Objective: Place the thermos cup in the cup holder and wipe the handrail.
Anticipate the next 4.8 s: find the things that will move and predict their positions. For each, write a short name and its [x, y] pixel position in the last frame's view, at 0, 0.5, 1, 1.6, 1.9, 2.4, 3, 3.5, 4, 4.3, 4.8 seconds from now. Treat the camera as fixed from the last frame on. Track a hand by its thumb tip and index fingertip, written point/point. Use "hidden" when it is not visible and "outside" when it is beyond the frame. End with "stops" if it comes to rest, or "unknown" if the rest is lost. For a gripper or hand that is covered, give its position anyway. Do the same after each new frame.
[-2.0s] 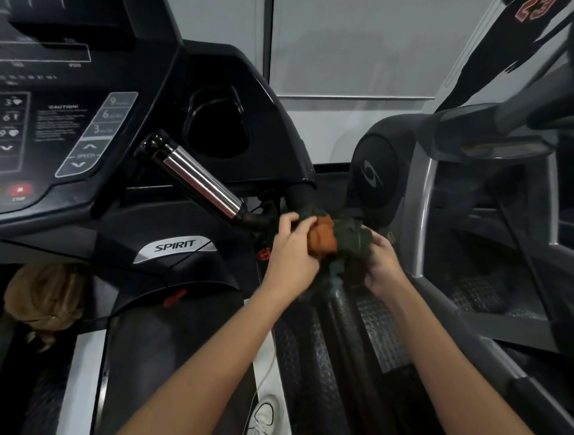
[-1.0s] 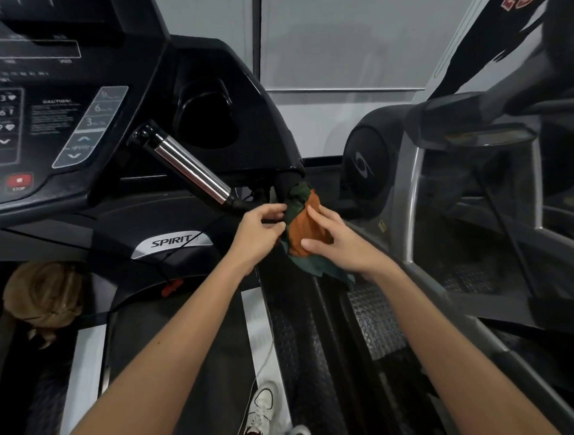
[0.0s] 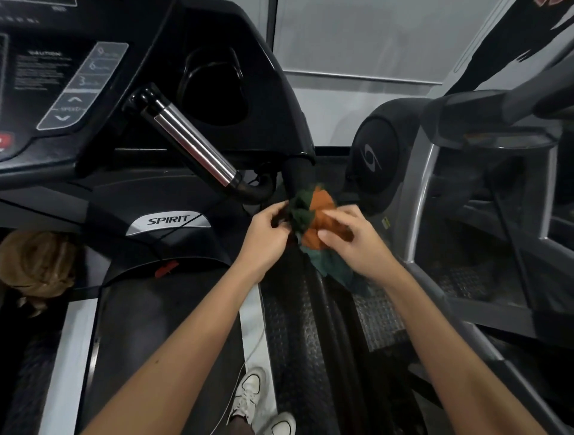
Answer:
orange and green cleaning cloth: [317, 229] [316, 224] [328, 230] [317, 224] [336, 243] [343, 220] [334, 208] [314, 213] [315, 235] [314, 232] [312, 221]
left hand: [290, 221]/[296, 202] [299, 227]/[302, 206] [312, 228]/[297, 201] [311, 232]/[303, 205] [310, 233]/[294, 204] [310, 231]/[293, 202] [310, 231]/[294, 202] [309, 232]/[307, 211] [298, 236]/[300, 209] [297, 234]/[306, 211] [292, 235]/[304, 215]
right hand: [318, 232]/[314, 213] [308, 224]/[314, 190] [322, 230]/[323, 205] [312, 227]/[314, 194] [331, 246]/[326, 230] [326, 233]/[325, 219] [324, 217]/[319, 202] [314, 219]/[312, 198] [319, 243]/[313, 227] [309, 246]/[308, 221] [304, 230]/[305, 203]

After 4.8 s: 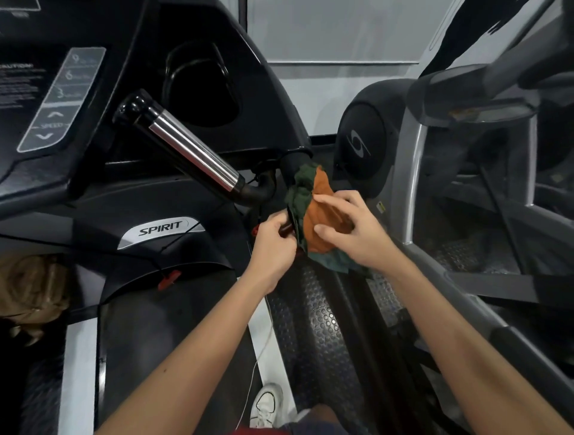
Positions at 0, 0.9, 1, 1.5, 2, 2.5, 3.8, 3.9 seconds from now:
orange and green cleaning cloth: [320, 217] [354, 234] [354, 237] [347, 216] [325, 215] [333, 233] [322, 216] [325, 239]
left hand: [300, 233]/[310, 211] [311, 230]/[296, 199] [311, 230]/[298, 199] [312, 231]/[297, 201] [312, 231]/[302, 203] [311, 236]/[298, 201] [337, 234]/[323, 205] [325, 250]/[326, 232]
right hand: [314, 227]/[311, 199] [344, 244]/[336, 225] [351, 250]/[342, 231] [341, 218]/[335, 208] [324, 215]/[320, 195] [337, 247]/[330, 235] [378, 243]/[368, 226] [374, 243]/[362, 226]

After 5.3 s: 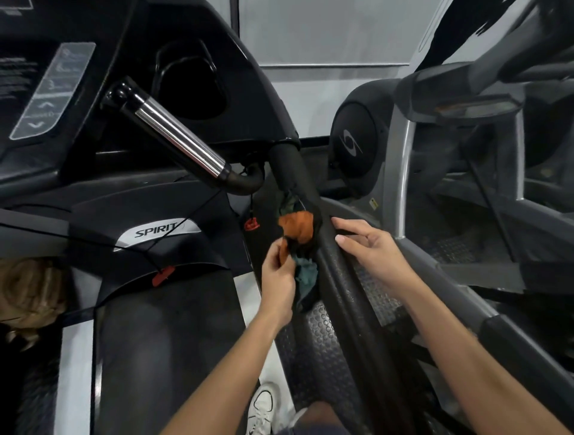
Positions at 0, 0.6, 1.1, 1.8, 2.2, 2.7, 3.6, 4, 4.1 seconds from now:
orange and green cleaning cloth: [298, 240] [291, 218] [294, 225] [304, 205] [339, 280] [313, 242] [306, 300] [326, 253] [326, 253]
left hand: [295, 251]/[301, 240] [300, 220]/[293, 203] [302, 238]/[295, 214] [307, 225]/[304, 198] [309, 310]/[332, 287] [305, 264]/[307, 244] [320, 312]/[319, 292] [358, 263]/[344, 230] [346, 282]/[336, 238]
right hand: [334, 238]/[330, 219] [336, 239]/[331, 220] [337, 239]/[333, 219] [349, 263]/[343, 244] [350, 275]/[345, 257] [348, 265]/[341, 247] [348, 267]/[344, 248] [399, 228]/[394, 214] [368, 248]/[360, 224]

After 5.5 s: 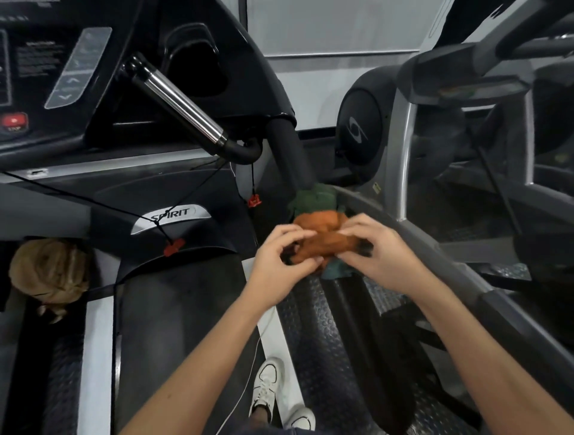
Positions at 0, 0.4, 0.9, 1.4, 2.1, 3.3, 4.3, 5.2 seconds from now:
orange and green cleaning cloth: [321, 233] [312, 210] [334, 232] [339, 207] [339, 209] [340, 245] [353, 281] [384, 359]
left hand: [322, 261]/[319, 234] [314, 229]/[311, 197] [301, 235]/[295, 208] [322, 240]/[309, 205] [323, 261]/[310, 225] [338, 286]/[319, 246] [329, 285]/[317, 241] [333, 316]/[330, 279]
right hand: [334, 253]/[328, 239] [324, 229]/[318, 206] [350, 255]/[335, 222] [339, 218]/[333, 207] [340, 222]/[332, 212] [363, 271]/[347, 251] [357, 319]/[343, 289] [404, 397]/[389, 391]

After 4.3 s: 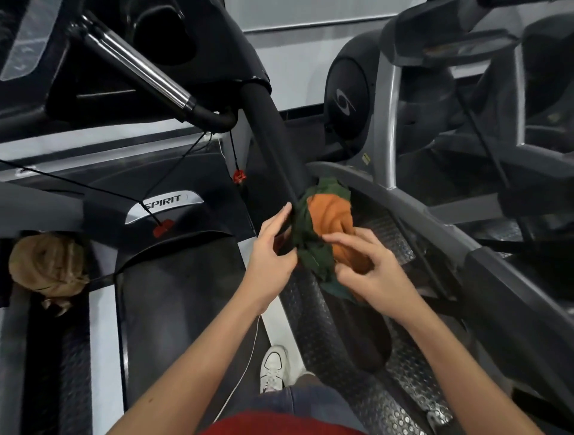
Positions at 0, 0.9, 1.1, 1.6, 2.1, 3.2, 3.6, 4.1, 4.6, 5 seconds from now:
orange and green cleaning cloth: [327, 233] [357, 302] [346, 256] [374, 287] [355, 249] [337, 252] [359, 308] [353, 246] [353, 273] [368, 277]
left hand: [307, 242]/[293, 200] [311, 270]/[307, 236] [309, 271]/[311, 240] [309, 272]/[311, 242] [308, 272]/[309, 241] [302, 269]/[313, 247] [303, 286]/[316, 257] [307, 286]/[314, 255] [308, 284]/[317, 257] [306, 286]/[312, 254]
right hand: [332, 269]/[318, 242] [378, 335]/[362, 330] [342, 284]/[336, 253] [374, 316]/[364, 295] [351, 255]/[344, 260] [329, 289]/[326, 250] [363, 348]/[361, 329] [352, 255]/[346, 243] [340, 311]/[343, 272] [360, 267]/[351, 267]

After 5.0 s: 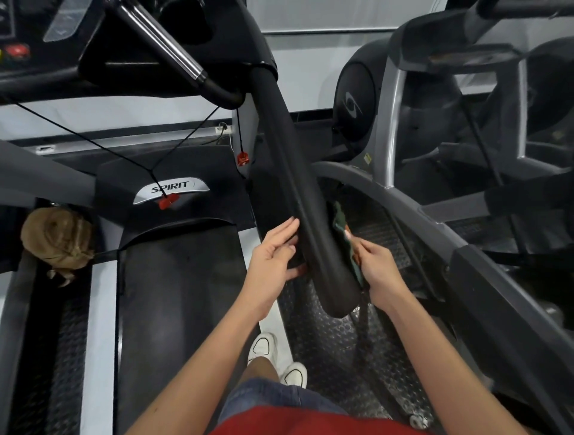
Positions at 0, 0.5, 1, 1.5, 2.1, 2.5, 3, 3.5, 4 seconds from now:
orange and green cleaning cloth: [347, 242] [297, 205] [320, 224] [326, 235] [335, 269] [327, 238] [313, 214] [311, 221] [303, 270]
left hand: [289, 243]/[297, 214] [279, 221]/[266, 184] [337, 253]/[326, 221] [326, 262]/[336, 230] [339, 305]/[344, 265] [323, 259]/[327, 239] [305, 245]/[302, 217] [319, 237]/[303, 206] [323, 276]/[324, 264]
right hand: [340, 233]/[333, 233] [300, 237]/[288, 212] [369, 236]/[360, 220] [359, 239]/[342, 225] [360, 244]/[339, 238] [361, 247]/[350, 248] [363, 245]/[339, 240] [344, 251]/[336, 239] [344, 250]/[333, 235]

